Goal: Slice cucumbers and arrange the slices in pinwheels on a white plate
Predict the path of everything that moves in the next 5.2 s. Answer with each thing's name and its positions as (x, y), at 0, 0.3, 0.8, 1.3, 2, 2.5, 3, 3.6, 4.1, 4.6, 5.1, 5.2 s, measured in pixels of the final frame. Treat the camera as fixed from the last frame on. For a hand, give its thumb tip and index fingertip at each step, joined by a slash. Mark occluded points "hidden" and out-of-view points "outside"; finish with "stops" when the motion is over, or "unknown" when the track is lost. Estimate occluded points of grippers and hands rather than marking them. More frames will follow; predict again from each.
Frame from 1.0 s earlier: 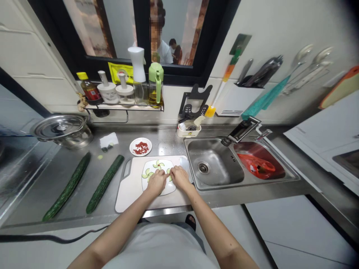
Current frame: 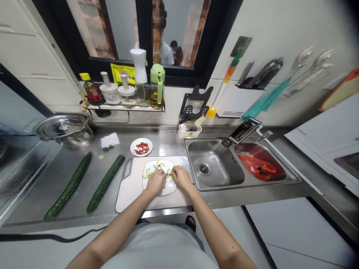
left hand: (165, 178)/(168, 177) (166, 178)/(170, 176) (166, 178)/(170, 177) (156, 167)/(157, 165) (133, 148)/(134, 147) (138, 150)/(135, 148) (139, 144)/(137, 144) (155, 168)/(153, 167) (158, 179)/(156, 178) (157, 181)/(156, 178) (152, 184)/(154, 181) (153, 184)/(155, 182)
right hand: (173, 172)/(173, 173) (172, 172)/(172, 174) (173, 172)/(172, 173) (174, 171)/(173, 174) (174, 173)/(173, 175) (174, 172)/(173, 175) (173, 173)/(173, 174) (166, 172)/(165, 173) (159, 180)/(158, 182) (160, 180)/(159, 183) (161, 184)/(161, 186) (161, 184)/(161, 187)

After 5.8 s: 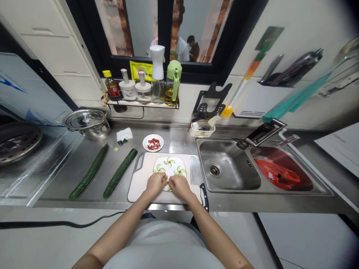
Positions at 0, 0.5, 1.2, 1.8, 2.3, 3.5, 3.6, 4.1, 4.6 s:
left hand: (166, 180)/(166, 181) (166, 180)/(167, 181) (166, 180)/(166, 181) (167, 179)/(167, 181) (155, 161)/(155, 161) (147, 144)/(147, 145) (147, 143)/(147, 144) (156, 152)/(157, 153) (165, 177)/(165, 178)
right hand: (171, 181)/(171, 184) (171, 180)/(170, 183) (171, 180)/(171, 182) (171, 179)/(171, 182) (179, 173)/(178, 177) (182, 175)/(181, 179) (182, 175)/(181, 179) (178, 171)/(176, 175) (169, 177)/(167, 179)

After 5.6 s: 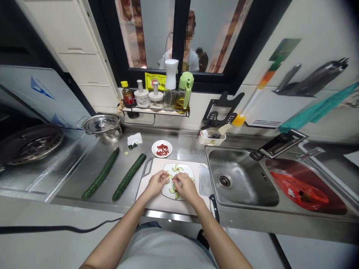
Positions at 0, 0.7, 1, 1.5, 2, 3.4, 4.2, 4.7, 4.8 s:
left hand: (168, 178)/(168, 176) (164, 174)/(164, 173) (164, 174)/(165, 174) (165, 176)/(165, 174) (165, 176)/(165, 174) (164, 173)/(164, 171) (153, 177)/(151, 177) (163, 187)/(162, 182) (164, 188)/(162, 182)
right hand: (176, 179)/(175, 182) (169, 175)/(169, 178) (169, 174)/(169, 177) (170, 175)/(170, 177) (170, 175)/(169, 176) (172, 173)/(171, 175) (202, 186)/(199, 187) (193, 194)/(195, 190) (191, 193)/(192, 190)

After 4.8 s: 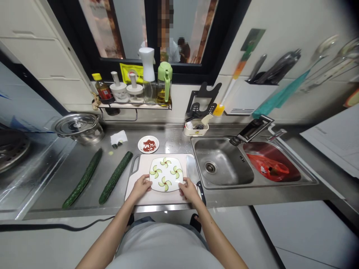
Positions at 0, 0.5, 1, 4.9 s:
left hand: (153, 182)/(151, 176) (153, 182)/(151, 175) (151, 183)/(147, 172) (159, 187)/(160, 190)

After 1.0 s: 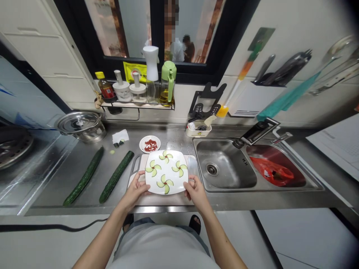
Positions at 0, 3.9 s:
left hand: (151, 184)/(148, 173) (160, 188)/(160, 191)

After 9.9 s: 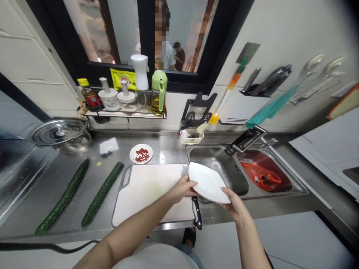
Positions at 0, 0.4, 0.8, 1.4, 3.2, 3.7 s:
empty white square plate: (209, 183) (187, 163) (174, 156) (169, 155) stops
left hand: (200, 184)/(199, 178) (177, 167)/(177, 163) (165, 164)/(163, 159) (162, 162)/(159, 158) (160, 161)/(158, 160) (160, 161)/(158, 159)
right hand: (220, 189)/(218, 187) (198, 165)/(197, 165) (183, 157)/(183, 157) (177, 155)/(179, 156) (175, 157)/(176, 157) (175, 157)/(178, 157)

